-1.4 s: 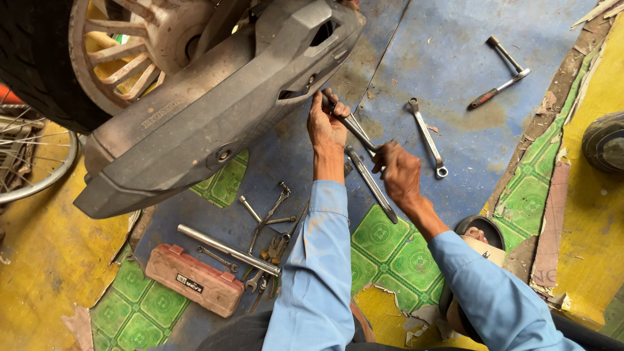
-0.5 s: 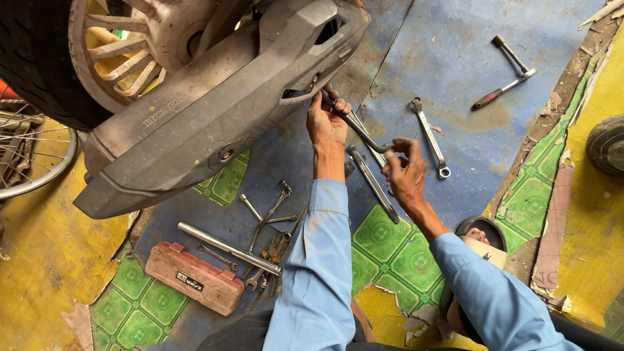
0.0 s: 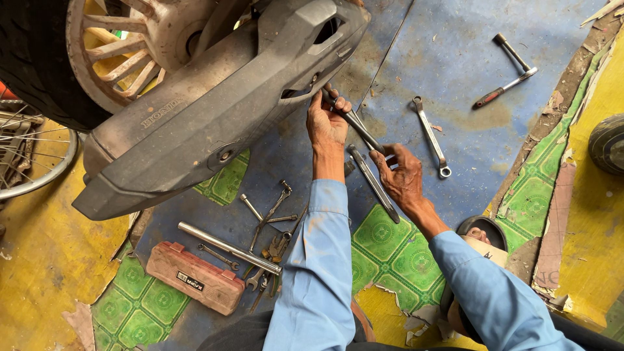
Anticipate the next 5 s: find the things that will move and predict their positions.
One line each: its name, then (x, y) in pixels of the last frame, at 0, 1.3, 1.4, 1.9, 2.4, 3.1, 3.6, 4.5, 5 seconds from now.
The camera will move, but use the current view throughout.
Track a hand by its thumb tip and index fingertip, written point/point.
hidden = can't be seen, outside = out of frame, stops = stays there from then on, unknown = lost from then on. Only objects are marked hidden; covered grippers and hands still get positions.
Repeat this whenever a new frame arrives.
left hand: (314, 87)/(328, 84) (318, 88)/(326, 87) (321, 86)/(324, 89) (321, 87)/(321, 89) (320, 88)/(321, 89) (318, 93)/(332, 87) (323, 93)/(329, 93) (329, 86)/(329, 93) (319, 93)/(331, 90)
right hand: (372, 153)/(382, 149) (409, 129)/(410, 124) (394, 133)/(404, 120) (357, 145)/(365, 129) (360, 135)/(359, 140) (363, 123)/(357, 135) (371, 122)/(377, 118) (371, 152)/(383, 144) (380, 141)/(372, 159)

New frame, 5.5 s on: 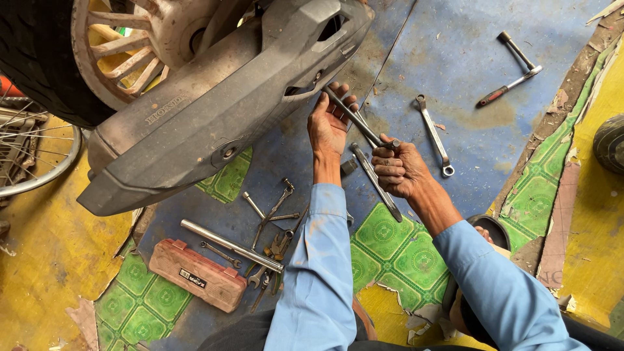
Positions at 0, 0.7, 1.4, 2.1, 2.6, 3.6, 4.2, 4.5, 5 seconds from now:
left hand: (321, 94)/(335, 85) (326, 90)/(329, 91) (323, 88)/(329, 87) (322, 89)/(336, 87) (326, 86)/(333, 88) (322, 85)/(331, 87) (323, 86)/(333, 85) (318, 87)/(326, 83) (302, 76)/(308, 74)
right hand: (383, 132)/(396, 151) (395, 144)/(399, 124) (375, 148)/(368, 165) (385, 133)/(384, 156) (379, 152)/(406, 127) (372, 152)/(368, 164) (378, 145)/(371, 165) (374, 149)/(364, 171) (376, 138)/(361, 143)

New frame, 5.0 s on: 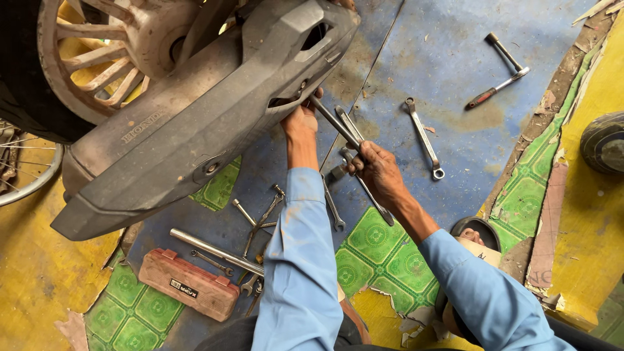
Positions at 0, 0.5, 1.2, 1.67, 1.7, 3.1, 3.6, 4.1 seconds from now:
L-shaped socket wrench: (341, 129) (360, 126) (375, 92) (371, 85) (371, 86) (368, 84) (370, 82) (361, 77)
left hand: (289, 80)/(296, 77) (330, 91)/(341, 91) (338, 57)/(356, 50) (327, 49)/(346, 34) (327, 49)/(346, 34) (310, 149)/(332, 151) (320, 189)/(335, 177) (334, 94)/(334, 90)
right hand: (366, 142)/(351, 147) (385, 154)/(373, 166) (404, 126)/(399, 130) (389, 107)/(392, 113) (388, 106)/(391, 113) (377, 96)/(380, 104) stops

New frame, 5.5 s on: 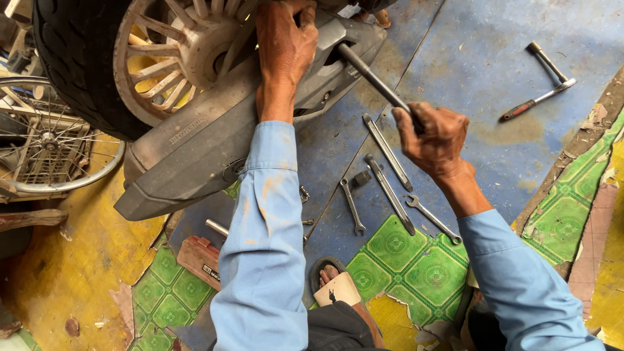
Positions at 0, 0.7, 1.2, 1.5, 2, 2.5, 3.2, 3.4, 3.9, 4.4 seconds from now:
L-shaped socket wrench: (382, 87) (387, 84) (398, 85) (404, 92) (406, 95) (403, 86) (407, 86) (406, 86) (413, 93) (411, 100)
left hand: (312, 9)/(311, 11) (314, 3)/(306, 4) (381, 84)/(391, 92) (391, 80)/(406, 78) (395, 79)/(408, 85) (387, 73)/(405, 72) (388, 70)/(404, 72) (386, 69)/(401, 69) (384, 68)/(400, 70) (383, 76)/(396, 78)
right hand: (397, 109)/(403, 110) (416, 88)/(408, 110) (424, 86)/(420, 100) (448, 92)/(434, 92) (415, 146)/(442, 121) (471, 88)/(443, 112) (430, 120)/(430, 128) (446, 117)/(424, 142) (426, 139)/(448, 113) (425, 131)/(442, 120)

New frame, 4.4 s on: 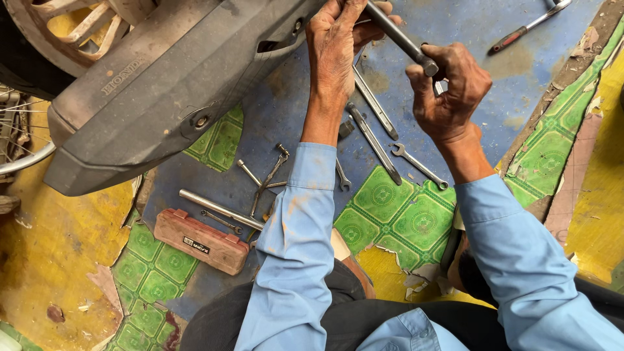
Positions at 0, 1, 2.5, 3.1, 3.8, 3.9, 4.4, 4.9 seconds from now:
L-shaped socket wrench: (392, 29) (395, 30) (376, 23) (378, 13) (365, 14) (359, 8) (355, 3) (364, 6)
chrome metal pipe: (226, 212) (226, 212) (226, 212) (226, 212) (222, 220) (223, 221) (244, 157) (321, 130)
left hand: outside/(374, 1) (329, 159)/(316, 156) (376, 15)/(393, 24) (250, 157)/(245, 160) (240, 203)/(221, 227) (236, 207)/(218, 229) (255, 151)/(249, 154) (332, 137)/(323, 138)
right hand: (409, 66)/(427, 52) (459, 18)/(432, 56) (388, 51)/(402, 82) (412, 19)/(407, 70) (403, 15)/(378, 35) (375, 40)/(371, 36) (367, 27)/(369, 15) (385, 30)/(379, 35)

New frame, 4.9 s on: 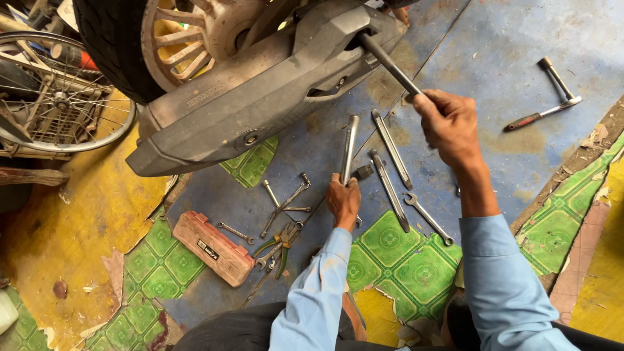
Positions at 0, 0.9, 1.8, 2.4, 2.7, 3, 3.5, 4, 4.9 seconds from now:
L-shaped socket wrench: (402, 78) (395, 82) (396, 81) (412, 94) (413, 90) (419, 86) (423, 84) (425, 83) (417, 80)
chrome metal pipe: (346, 171) (371, 181) (371, 181) (371, 181) (367, 179) (378, 200) (407, 249) (389, 233) (369, 213)
left hand: (354, 179)/(346, 179) (370, 118)/(382, 116) (393, 86)/(404, 80) (398, 81)/(408, 79) (402, 79)/(412, 77) (408, 75)/(417, 73) (411, 73)/(420, 71) (414, 71)/(421, 70) (293, 216)/(358, 230)
right hand: (416, 99)/(410, 102) (418, 90)/(400, 105) (418, 82)/(404, 97) (372, 211)/(352, 195) (368, 221)/(342, 213) (390, 229)/(371, 220) (423, 185)/(413, 205) (431, 149)/(412, 173) (437, 129)/(420, 147)

